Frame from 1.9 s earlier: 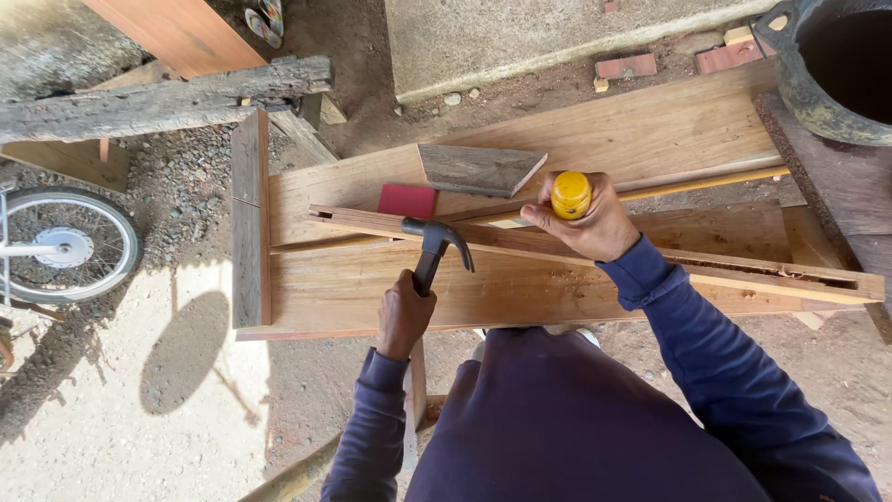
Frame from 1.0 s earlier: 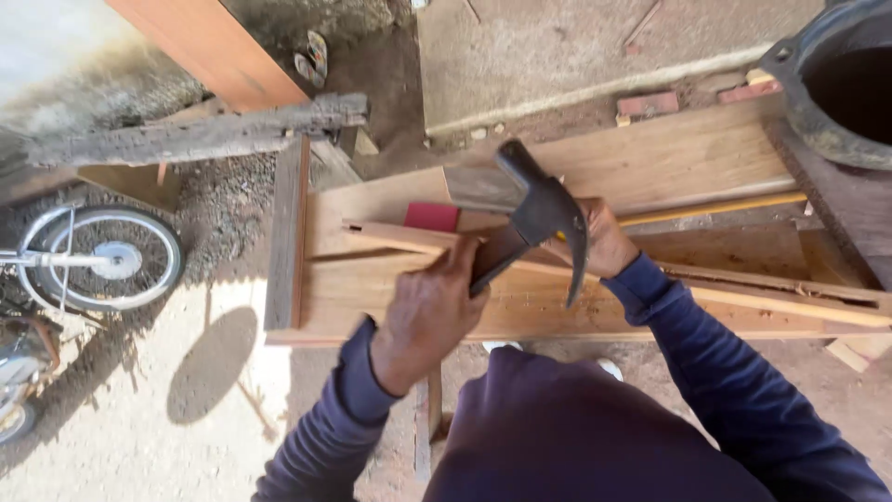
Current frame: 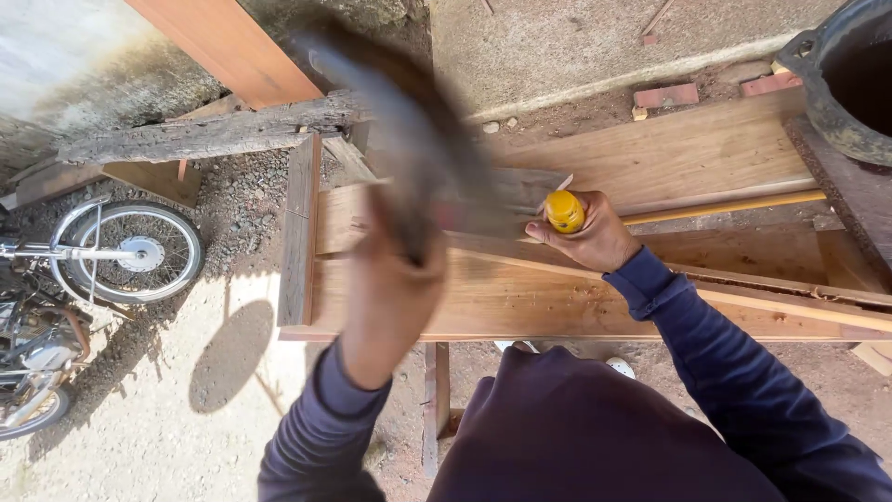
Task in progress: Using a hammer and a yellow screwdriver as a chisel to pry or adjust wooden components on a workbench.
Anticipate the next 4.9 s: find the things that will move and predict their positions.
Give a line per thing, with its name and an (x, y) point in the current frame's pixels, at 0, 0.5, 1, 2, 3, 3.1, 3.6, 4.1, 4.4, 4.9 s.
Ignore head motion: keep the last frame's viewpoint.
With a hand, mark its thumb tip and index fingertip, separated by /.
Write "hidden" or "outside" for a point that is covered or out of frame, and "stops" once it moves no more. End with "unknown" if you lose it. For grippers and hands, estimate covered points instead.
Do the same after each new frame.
claw hammer: (411, 188) (358, 171) (409, 155) (487, 220) (471, 258) (467, 260) (462, 250) (463, 271) stops
yellow-handled screwdriver: (564, 219) (568, 217) (569, 217) (560, 217) (541, 208) (513, 224) (488, 255) (532, 224) (687, 170) (633, 191)
left hand: (431, 227)/(404, 205) (414, 200)/(383, 165) (436, 213)/(411, 206) (459, 260)/(455, 235) (459, 293)/(452, 280) (454, 294)/(447, 273) (450, 300)/(445, 299) (448, 302)/(440, 287) stops
right hand: (531, 232)/(543, 226) (532, 232)/(547, 231) (540, 232)/(551, 226) (533, 233)/(538, 214) (508, 217)/(529, 220) (487, 236)/(494, 231) (462, 270)/(467, 256) (497, 241)/(487, 227) (652, 162)/(672, 178) (599, 187)/(618, 198)

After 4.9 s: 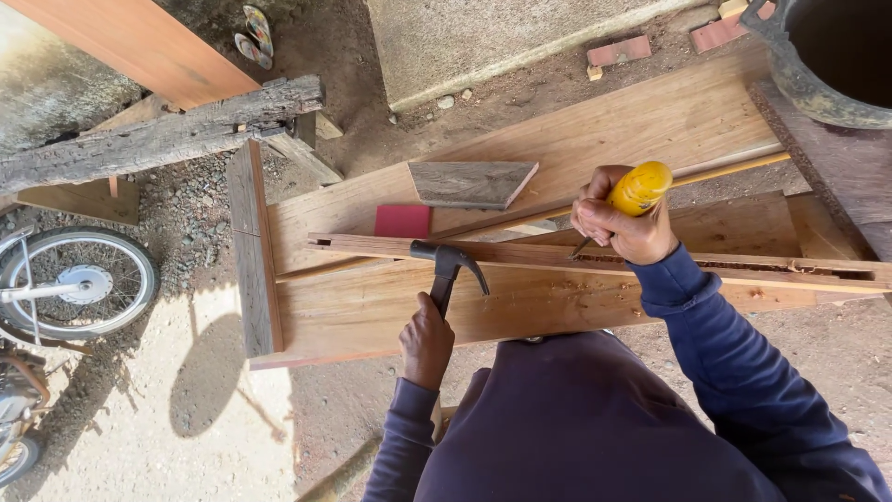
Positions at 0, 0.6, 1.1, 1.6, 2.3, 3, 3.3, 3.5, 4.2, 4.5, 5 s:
claw hammer: (443, 283) (444, 283) (441, 282) (354, 289) (375, 215) (497, 260) (399, 249) (438, 254) (492, 284) (428, 273) (438, 274)
yellow-handled screwdriver: (623, 206) (611, 204) (533, 210) (543, 212) (548, 214) (542, 220) (540, 223) (537, 222) (543, 228) (530, 230) (522, 218)
left hand: (433, 316)/(424, 304) (434, 316)/(428, 308) (435, 314)/(428, 305) (387, 306)/(369, 310) (413, 256)/(381, 255) (450, 278)/(432, 261) (428, 288)/(409, 278) (423, 276)/(402, 263) (485, 316)/(471, 298) (446, 304)/(430, 305) (437, 306)/(426, 297)
right hand: (585, 205)/(607, 214) (567, 207)/(594, 216) (492, 233)/(512, 226) (505, 238)/(522, 229) (512, 239)/(524, 231) (512, 241)/(524, 235) (515, 250)/(516, 235) (508, 246)/(522, 238) (530, 230)/(532, 226) (499, 251)/(512, 242) (490, 243)/(509, 234)

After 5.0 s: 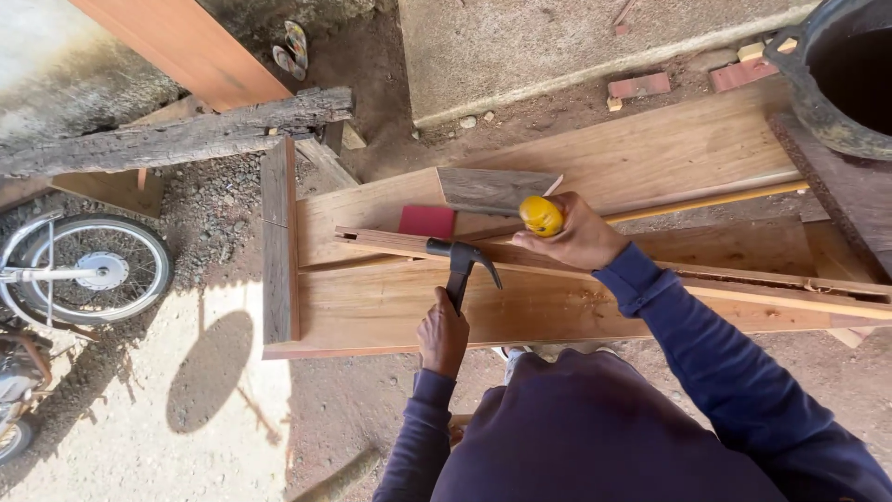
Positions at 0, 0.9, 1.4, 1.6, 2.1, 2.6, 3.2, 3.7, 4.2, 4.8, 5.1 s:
claw hammer: (457, 278) (448, 294) (450, 256) (450, 258) (458, 283) stops
yellow-handled screwdriver: (549, 223) (490, 251) (503, 265) (507, 265) (638, 169) (646, 201) (634, 204) (629, 206) (612, 202) (611, 169) (590, 195)
right hand: (517, 244)/(536, 238) (465, 261)/(472, 249) (474, 287)/(479, 260) (480, 285)/(486, 259) (592, 171)/(603, 178) (604, 194)/(625, 204) (590, 201)/(612, 209) (583, 203)/(608, 215) (568, 204)/(587, 208) (571, 151)/(585, 168) (547, 202)/(562, 202)

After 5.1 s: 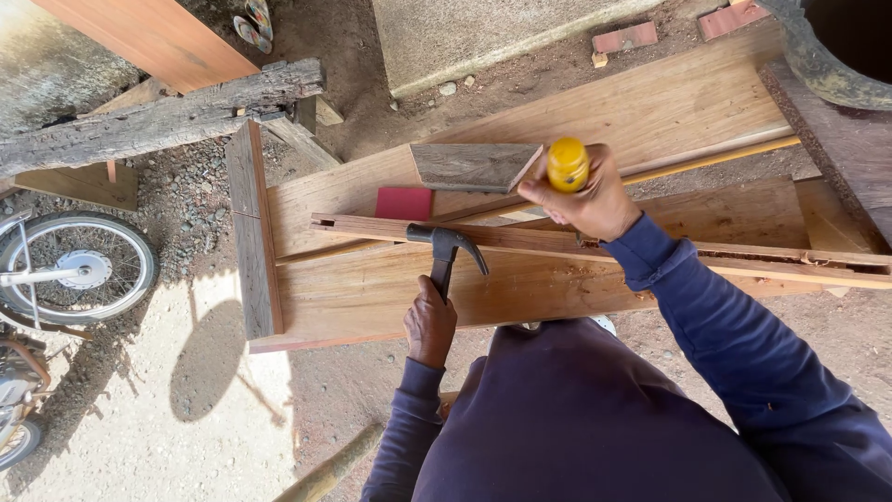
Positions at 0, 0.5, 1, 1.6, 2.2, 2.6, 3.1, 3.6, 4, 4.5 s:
claw hammer: (442, 266) (422, 254) (524, 248) (521, 268) (521, 279) (391, 217) (386, 250) (425, 252) (432, 271) (428, 274)
yellow-handled screwdriver: (570, 179) (570, 194) hidden hidden hidden (558, 210) (558, 209) (553, 211) (531, 208) (441, 221)
left hand: (442, 298)/(429, 288) (442, 279)/(417, 292) (501, 285)/(480, 255) (486, 301)/(474, 265) (476, 310)/(473, 274) (441, 255)/(418, 233) (461, 285)/(407, 252) (449, 281)/(428, 286) (439, 295)/(423, 297) (436, 295)/(419, 294)
right hand: (525, 189)/(541, 187) (524, 209)/(543, 206) (541, 209)/(540, 191) (534, 231)/(543, 212) (538, 223)/(532, 211) (522, 230)/(533, 224) (522, 228)/(534, 222) (513, 229)/(522, 223) (496, 223)/(506, 220) (422, 235)/(425, 219)

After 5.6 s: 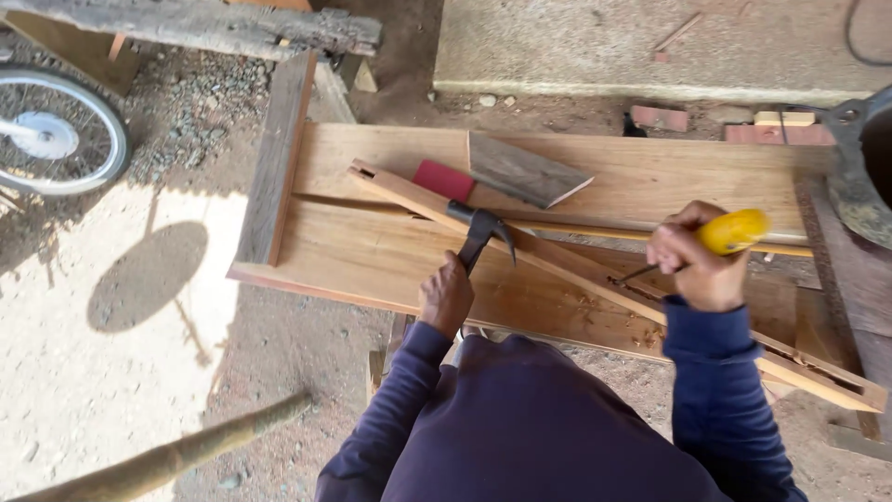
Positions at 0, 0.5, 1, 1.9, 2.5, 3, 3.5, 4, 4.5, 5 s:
claw hammer: (474, 244) (474, 243) (472, 243) (472, 243) (512, 236) (520, 251) stops
yellow-handled screwdriver: (690, 248) (805, 304) (718, 251) (648, 235) (677, 220) (649, 237) (659, 233) stops
left hand: (458, 270)/(448, 258) (456, 269)/(450, 262) (456, 268)/(450, 265) (472, 267)/(453, 263) (526, 270)/(491, 272) (531, 286)/(504, 287) (532, 287)/(501, 290) (534, 289)/(507, 295) stops
right hand: (674, 224)/(678, 238) outside/(875, 312) (707, 220)/(713, 241) (603, 223)/(622, 232) (637, 201)/(647, 211) (603, 233)/(621, 241) (612, 220)/(627, 231) stops

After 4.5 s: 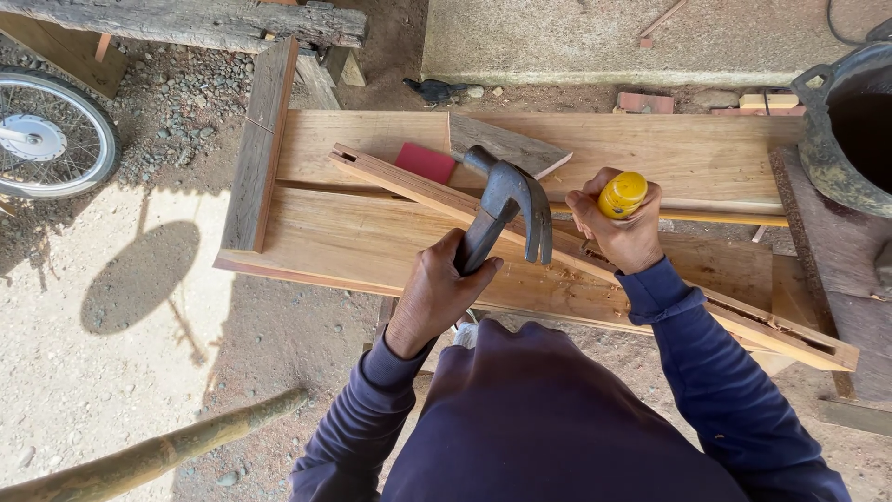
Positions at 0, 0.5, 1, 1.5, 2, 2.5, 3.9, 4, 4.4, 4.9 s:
claw hammer: (484, 230) (484, 230) (486, 216) (567, 211) (523, 92) (536, 95) (472, 127) (561, 213) (398, 69) (506, 82)
yellow-handled screwdriver: (616, 206) (613, 206) (612, 206) (603, 214) hidden hidden (584, 205) stops
left hand: (499, 262)/(468, 268) (500, 263)/(470, 267) (500, 255)/(465, 260) (540, 223)/(512, 207) (555, 151)/(511, 131) (524, 155)/(485, 147) (499, 180)/(473, 158) (498, 248)/(513, 192) (462, 94)/(436, 78) (480, 151)/(462, 118)
right hand: (571, 195)/(586, 207) (568, 197)/(582, 207) (565, 200)/(582, 210) (565, 213)/(573, 205) (562, 210)/(576, 209) (565, 208)/(578, 210) (549, 212)/(561, 210) (550, 209)/(560, 197) (549, 215)/(566, 215) (548, 217)/(568, 220)

